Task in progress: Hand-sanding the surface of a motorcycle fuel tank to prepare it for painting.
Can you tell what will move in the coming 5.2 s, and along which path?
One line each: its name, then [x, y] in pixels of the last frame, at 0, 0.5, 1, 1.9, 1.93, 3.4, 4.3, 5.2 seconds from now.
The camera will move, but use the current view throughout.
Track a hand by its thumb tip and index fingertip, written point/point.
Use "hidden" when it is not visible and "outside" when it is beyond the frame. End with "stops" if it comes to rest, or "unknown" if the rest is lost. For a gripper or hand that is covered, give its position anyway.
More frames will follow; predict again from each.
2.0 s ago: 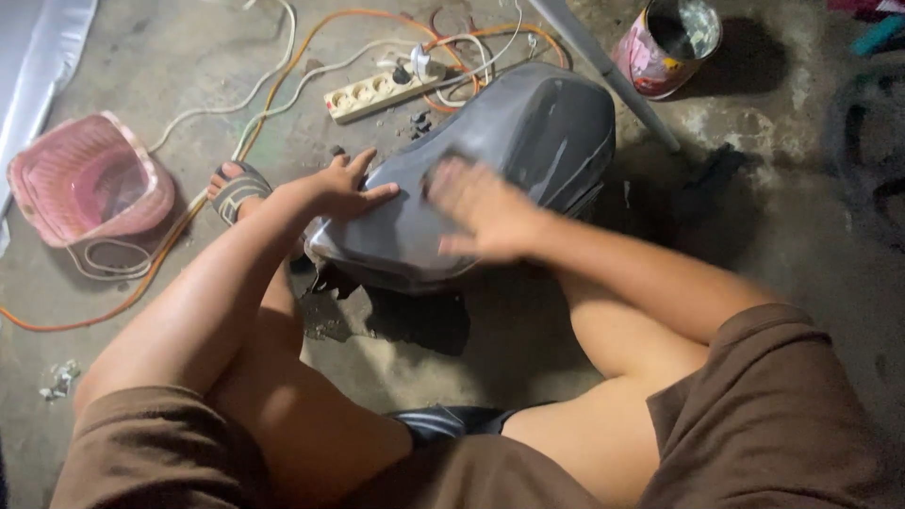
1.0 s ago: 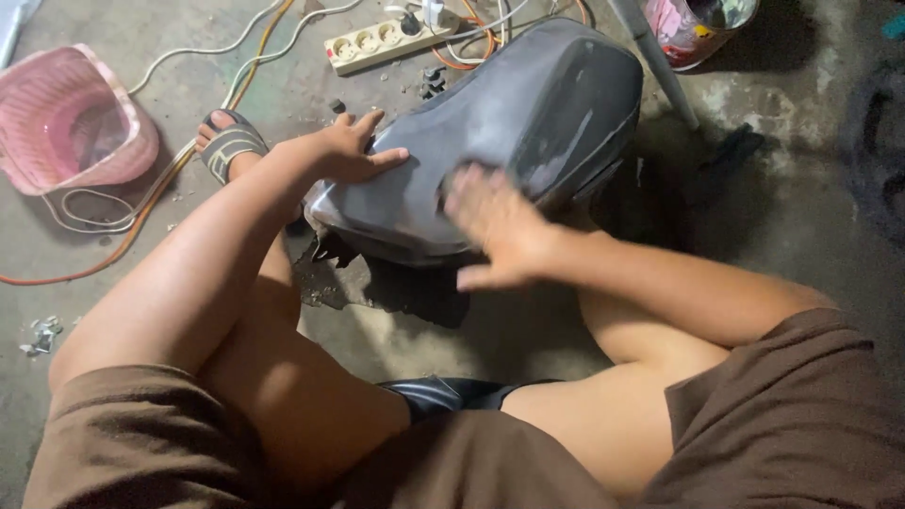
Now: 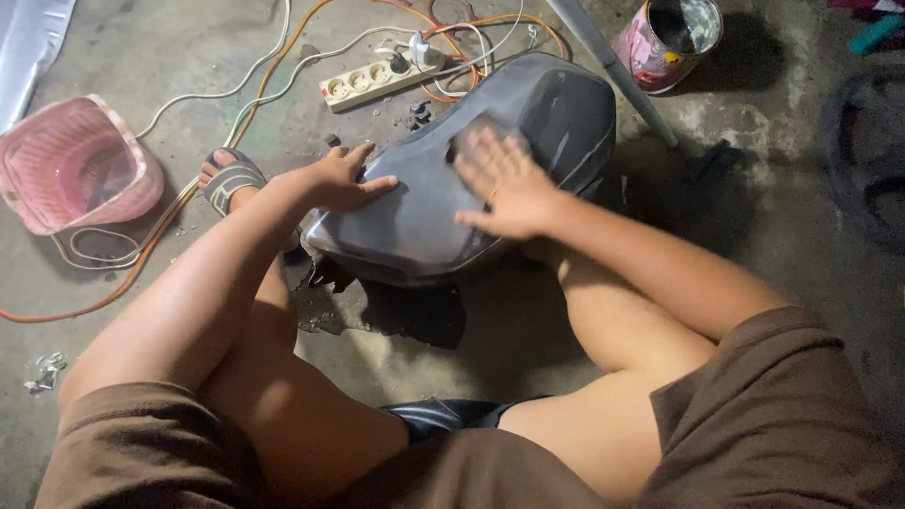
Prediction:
dark sandpaper sheet: [485, 146] [490, 150] [445, 219] [426, 231] [435, 201] [444, 227] [431, 247] [501, 106]
right hand: [459, 232]/[455, 167] [452, 241]/[453, 165] [438, 285]/[428, 217] [431, 295]/[406, 225] [429, 278]/[406, 207] [455, 307]/[431, 232] [444, 304]/[415, 234] [472, 194]/[477, 127]

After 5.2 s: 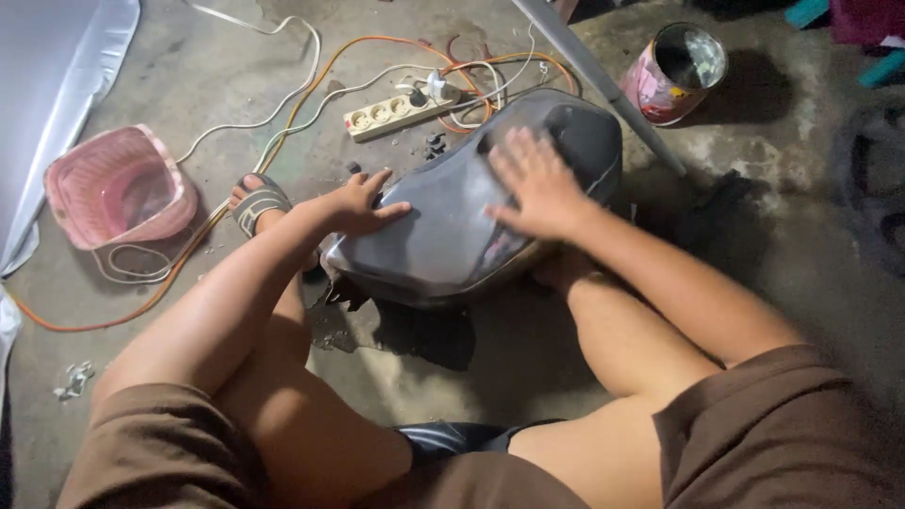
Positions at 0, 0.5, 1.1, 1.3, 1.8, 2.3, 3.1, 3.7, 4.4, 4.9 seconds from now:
dark sandpaper sheet: [513, 144] [509, 165] [470, 196] [495, 187] [470, 219] [501, 161] [521, 141] [479, 205] [541, 141] [485, 187]
right hand: [484, 225]/[490, 163] [467, 252]/[477, 180] [459, 270]/[458, 202] [461, 274]/[470, 197] [458, 294]/[458, 219] [468, 236]/[486, 169] [468, 217]/[501, 151] [449, 281]/[471, 204] [472, 216]/[517, 145] [449, 265]/[476, 189]

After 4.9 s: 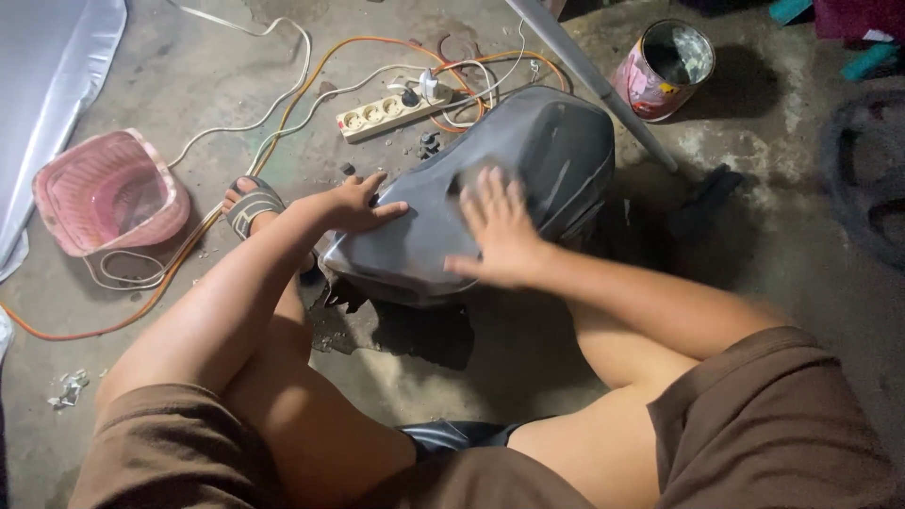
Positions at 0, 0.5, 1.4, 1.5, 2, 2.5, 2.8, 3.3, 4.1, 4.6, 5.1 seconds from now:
dark sandpaper sheet: [484, 185] [471, 200] [460, 193] [502, 141] [497, 134] [459, 160] [474, 145] [450, 173] [439, 218] [456, 225] [450, 216]
left hand: [410, 202]/[383, 177] [410, 204]/[383, 179] [409, 206]/[382, 180] [409, 205]/[382, 179] [409, 204]/[382, 179] [406, 213]/[385, 178] [411, 205]/[386, 178] [412, 206]/[386, 181] [423, 219]/[424, 201] [432, 221]/[436, 201] [446, 236]/[459, 221]
right hand: [449, 264]/[474, 188] [453, 278]/[458, 200] [454, 265]/[453, 195] [471, 218]/[480, 152] [459, 211]/[472, 146] [445, 211]/[449, 157] [447, 205]/[456, 151] [441, 232]/[443, 178] [429, 284]/[424, 232] [451, 315]/[449, 256] [456, 318]/[446, 261]

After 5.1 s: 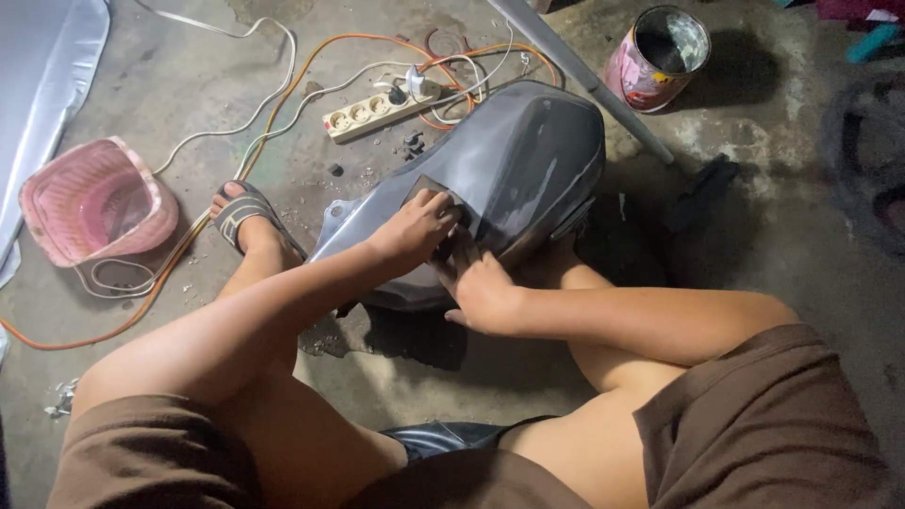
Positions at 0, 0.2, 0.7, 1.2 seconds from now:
dark sandpaper sheet: [440, 212] [441, 211] [383, 176] [393, 202]
left hand: [437, 233]/[449, 218] [447, 230]/[456, 211] [407, 202]/[404, 153] [410, 233]/[410, 179]
right hand: [448, 316]/[437, 259] [448, 325]/[459, 281] [447, 316]/[445, 260] [468, 183]/[476, 165]

